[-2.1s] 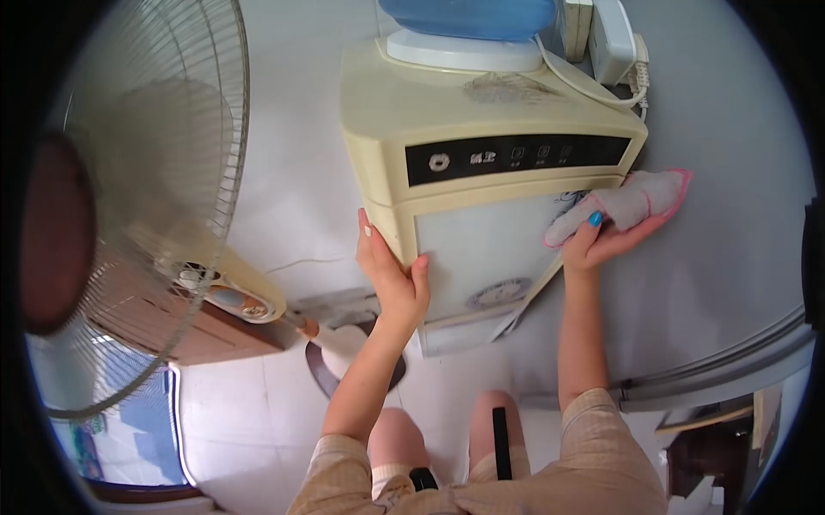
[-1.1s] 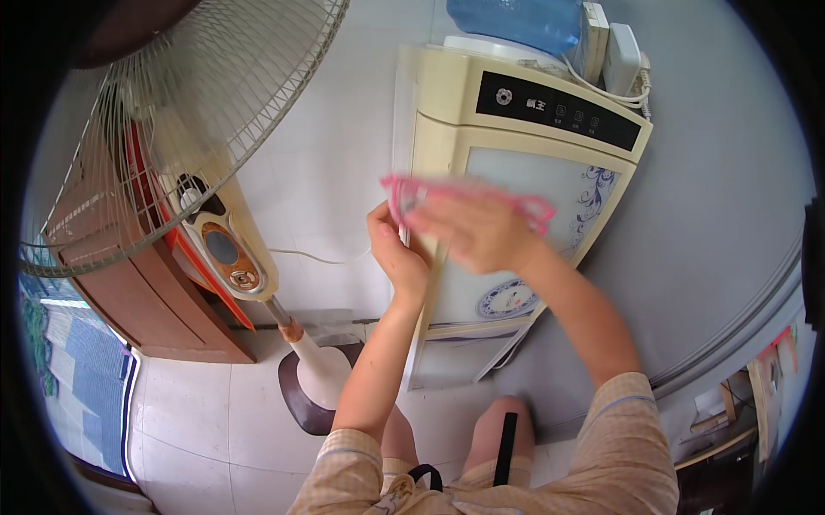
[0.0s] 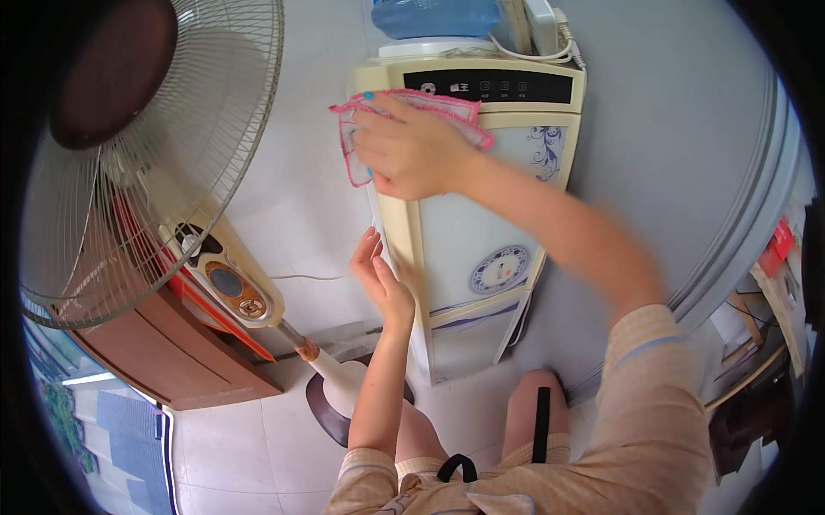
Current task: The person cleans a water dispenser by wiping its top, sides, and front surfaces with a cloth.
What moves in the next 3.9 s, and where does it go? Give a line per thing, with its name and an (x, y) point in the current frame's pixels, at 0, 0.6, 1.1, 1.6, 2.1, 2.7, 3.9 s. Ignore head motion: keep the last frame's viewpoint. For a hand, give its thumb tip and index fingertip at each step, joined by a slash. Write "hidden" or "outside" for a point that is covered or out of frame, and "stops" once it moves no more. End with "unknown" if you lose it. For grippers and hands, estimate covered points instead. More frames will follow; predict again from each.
white cloth with pink trim: (402, 129) (403, 132) (576, 121) (443, 118) (510, 93) (440, 232) (536, 213)
left hand: (375, 256)/(370, 238) (428, 252)/(388, 238) (422, 253)/(380, 236) (417, 256)/(378, 237) (416, 258)/(377, 238) (406, 260)/(381, 236) (415, 260)/(379, 241)
right hand: (376, 170)/(371, 156) (376, 167)/(363, 119) (550, 135)/(573, 105) (444, 165)/(446, 121) (502, 134)/(511, 92) (434, 261)/(428, 237) (503, 230)/(520, 207)

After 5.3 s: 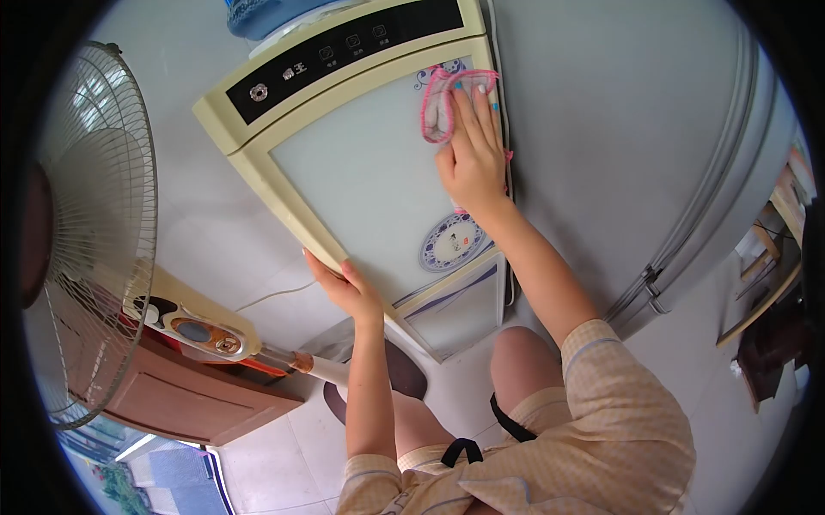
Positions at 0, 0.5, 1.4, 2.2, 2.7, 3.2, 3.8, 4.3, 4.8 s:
white cloth with pink trim: (455, 109) (452, 98) (478, 128) (482, 141) (448, 185) (412, 238) (463, 39) (488, 86) (486, 44)
right hand: (450, 141)/(452, 104) (444, 127)/(448, 91) (475, 153)/(477, 122) (482, 167)/(481, 137) (436, 211)/(428, 182) (393, 274)/(375, 243) (440, 48)/(478, 16) (469, 94)/(502, 66) (473, 53)/(495, 26)

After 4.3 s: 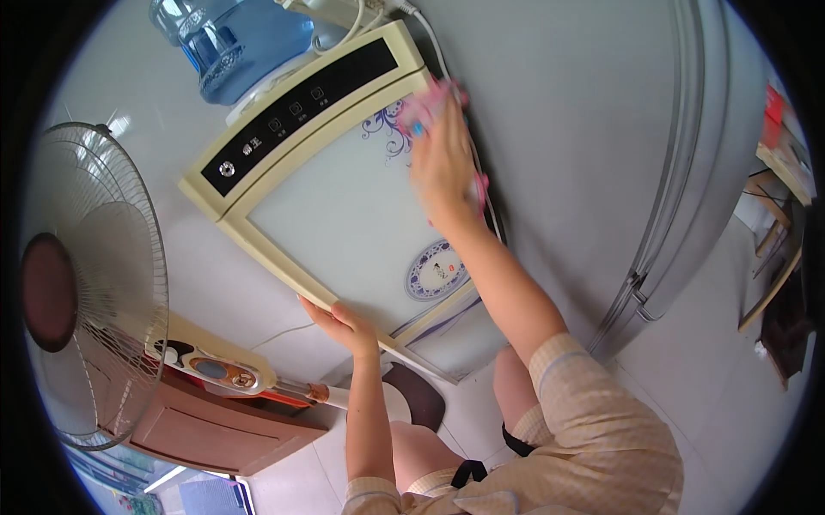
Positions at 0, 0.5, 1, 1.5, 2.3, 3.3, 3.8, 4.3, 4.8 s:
white cloth with pink trim: (436, 118) (421, 80) (407, 120) (330, 239) (242, 236) (298, 279) (292, 253) (302, 275) (301, 279)
left hand: (333, 305)/(301, 293) (332, 305)/(302, 295) (333, 306)/(300, 297) (328, 308)/(303, 295) (386, 336)/(355, 333) stops
right hand: (419, 131)/(446, 95) (410, 92)/(426, 59) (382, 141)/(392, 94) (322, 289)/(288, 258) (254, 249)/(231, 250) (307, 284)/(278, 286) (302, 255)/(256, 240) (312, 283)/(274, 267) (300, 268)/(262, 245)

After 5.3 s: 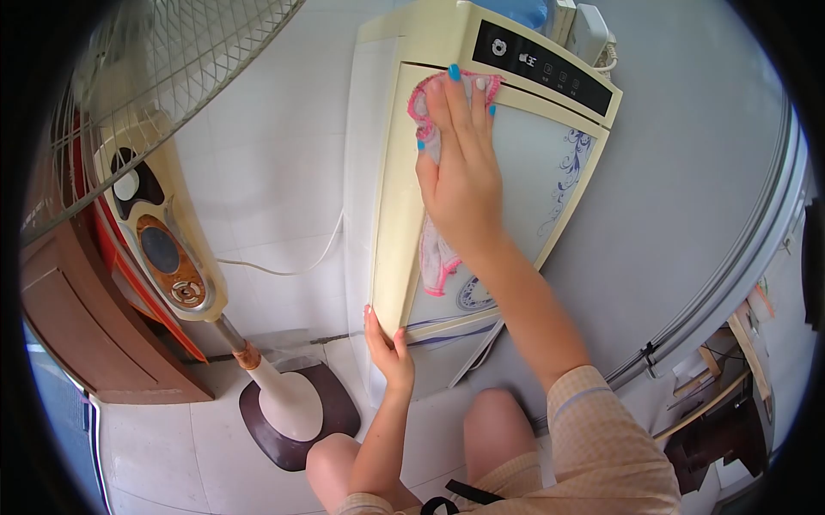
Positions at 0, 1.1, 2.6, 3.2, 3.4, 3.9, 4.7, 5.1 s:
white cloth with pink trim: (443, 161) (400, 276) (403, 294) (375, 332) (367, 328) (373, 363) (370, 351) (366, 350)
left hand: (399, 329)/(371, 311) (402, 337)/(364, 317) (365, 355)/(369, 324) (400, 342)/(373, 321) (403, 314)/(370, 290) (399, 354)/(371, 336) (398, 333)/(381, 318) (396, 332)/(383, 314)
right hand: (424, 153)/(436, 88) (395, 229)/(377, 208) (400, 271)/(386, 246) (394, 314)/(376, 296) (415, 285)/(394, 263) (406, 294)/(392, 262) (407, 299)/(401, 256) (404, 298)/(404, 252)

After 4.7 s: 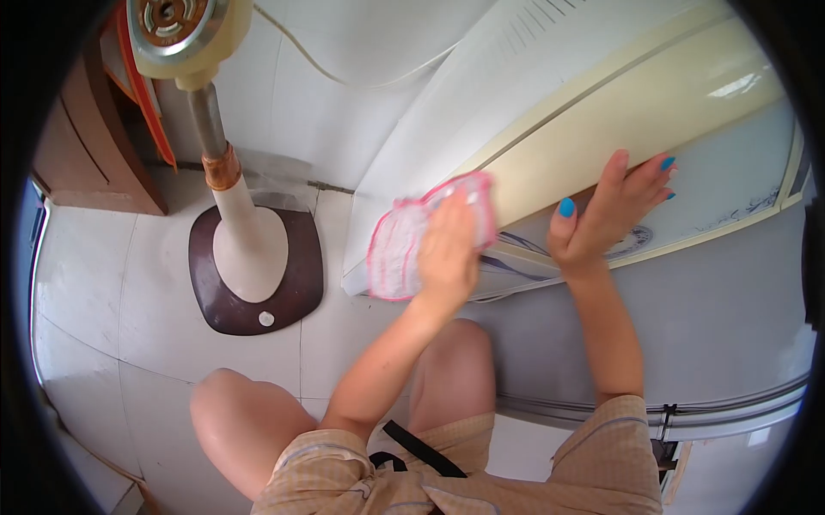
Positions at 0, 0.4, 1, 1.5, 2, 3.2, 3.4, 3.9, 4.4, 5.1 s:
white cloth with pink trim: (419, 238) (418, 235) (415, 246) (428, 226) (514, 236) (497, 278) (509, 284) (506, 292) (488, 295) (568, 273)
left hand: (472, 234)/(469, 201) (476, 232)/(482, 198) (460, 245)/(457, 218) (449, 246)/(460, 230) (499, 256)/(541, 250) (461, 267)/(518, 255) (487, 283)/(541, 266) (492, 273)/(536, 263) (473, 295)/(526, 262) (538, 298)/(569, 274)
right hand: (569, 206)/(612, 142) (564, 201)/(621, 140) (568, 201)/(608, 136) (626, 243)/(641, 201) (607, 263)/(609, 250) (603, 269)/(618, 260) stops

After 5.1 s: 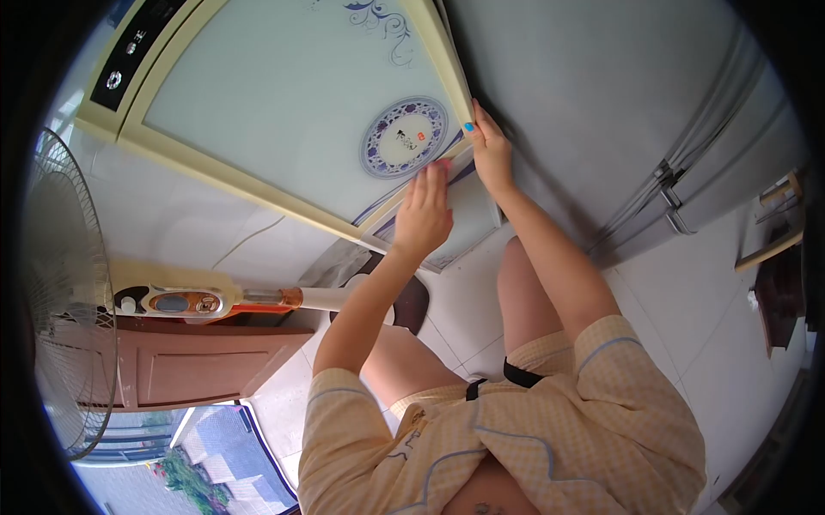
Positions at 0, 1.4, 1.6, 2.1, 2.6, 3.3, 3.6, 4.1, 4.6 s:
white cloth with pink trim: (441, 167) (477, 169) (491, 182) (463, 181) (463, 193) (460, 191) (454, 127) (437, 38) (442, 42)
left hand: (443, 205)/(437, 171) (445, 191)/(451, 157) (428, 201)/(429, 166) (327, 204)/(269, 212) unknown
right hand: (471, 122)/(477, 100) (454, 179)/(458, 148) (456, 173)/(464, 141) (471, 150)/(472, 137) (467, 161)/(461, 147) (467, 175)/(460, 170) (451, 67)/(445, 24) (414, 71)/(422, 24) (416, 77)/(426, 28)

